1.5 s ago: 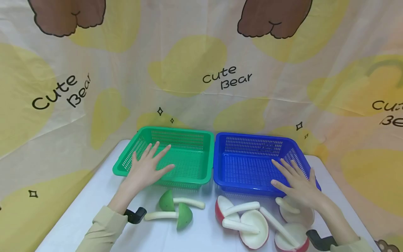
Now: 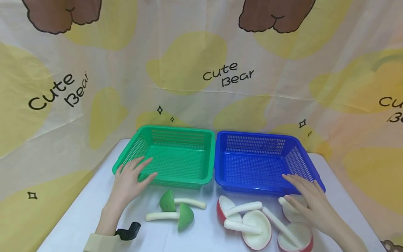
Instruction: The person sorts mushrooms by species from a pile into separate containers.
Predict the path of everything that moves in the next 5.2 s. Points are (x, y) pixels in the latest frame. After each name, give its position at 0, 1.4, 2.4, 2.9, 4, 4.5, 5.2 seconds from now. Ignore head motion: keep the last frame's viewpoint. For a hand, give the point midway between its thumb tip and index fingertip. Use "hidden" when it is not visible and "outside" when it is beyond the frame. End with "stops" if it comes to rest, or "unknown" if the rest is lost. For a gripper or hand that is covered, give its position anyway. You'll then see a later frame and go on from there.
red-capped toy mushroom: (292, 209) (292, 209) (292, 209) (294, 209) (303, 209) (289, 197) (253, 180)
left hand: (151, 167) (142, 178) stops
right hand: (282, 187) (286, 205) (285, 204) (288, 205) (296, 202) (282, 191) (247, 172)

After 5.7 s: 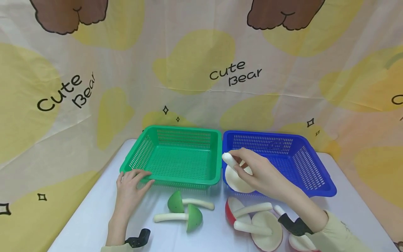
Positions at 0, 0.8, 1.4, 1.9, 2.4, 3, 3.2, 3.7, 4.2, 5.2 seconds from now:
red-capped toy mushroom: (238, 173) (205, 159) (197, 162) (197, 167) stops
right hand: (228, 164) (195, 148) (184, 150) (183, 158) (182, 162) (193, 159) (199, 160) (210, 164) (226, 171) (271, 202)

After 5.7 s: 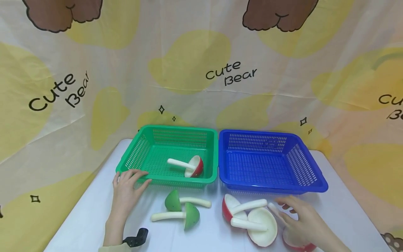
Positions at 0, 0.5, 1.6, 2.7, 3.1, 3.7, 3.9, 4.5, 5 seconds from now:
red-capped toy mushroom: (295, 236) (295, 236) (293, 231) (287, 215) (273, 198) (253, 183) (247, 177) (229, 164) (215, 155)
right hand: (274, 208) (276, 213) (280, 215) (273, 198) (258, 185) (238, 169) (233, 165) (214, 153) (199, 143)

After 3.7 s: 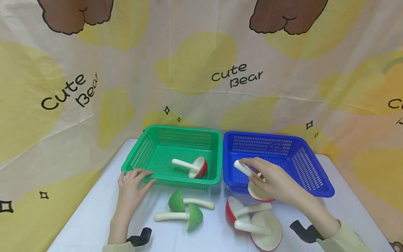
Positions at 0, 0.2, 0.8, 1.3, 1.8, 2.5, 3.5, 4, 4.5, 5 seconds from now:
red-capped toy mushroom: (257, 185) (251, 179) (234, 165) (220, 156) (208, 150) (198, 147) (194, 150) stops
right hand: (242, 171) (237, 166) (219, 154) (204, 144) (193, 139) (185, 140) (184, 149) (190, 150) (199, 149) (209, 151)

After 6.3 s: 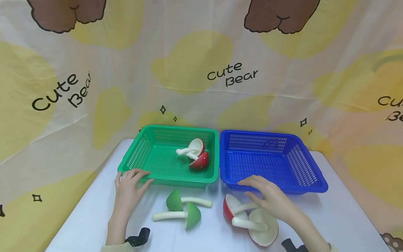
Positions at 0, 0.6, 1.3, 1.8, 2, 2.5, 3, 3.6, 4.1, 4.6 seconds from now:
red-capped toy mushroom: (260, 227) (260, 227) (254, 228) (258, 228) (260, 230) (263, 230) (263, 222) (249, 204) (231, 182) (213, 166)
right hand: (240, 191) (242, 215) (238, 225) (242, 224) (245, 225) (249, 223) (250, 217) (238, 196) (220, 175) (203, 159)

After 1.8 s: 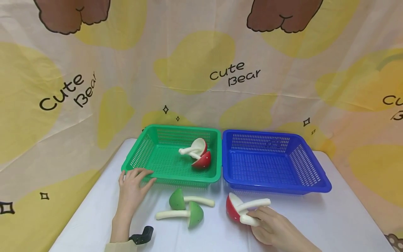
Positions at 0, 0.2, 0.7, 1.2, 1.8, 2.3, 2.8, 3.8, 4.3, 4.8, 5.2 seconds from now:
red-capped toy mushroom: (260, 228) (263, 229) (265, 230) (265, 221) (251, 203) (233, 182) (215, 165) (185, 160) (179, 164) (176, 166) (179, 167)
right hand: (244, 224) (247, 224) (251, 222) (253, 216) (240, 196) (222, 174) (205, 158) (177, 154) (170, 159) (166, 164) (166, 163)

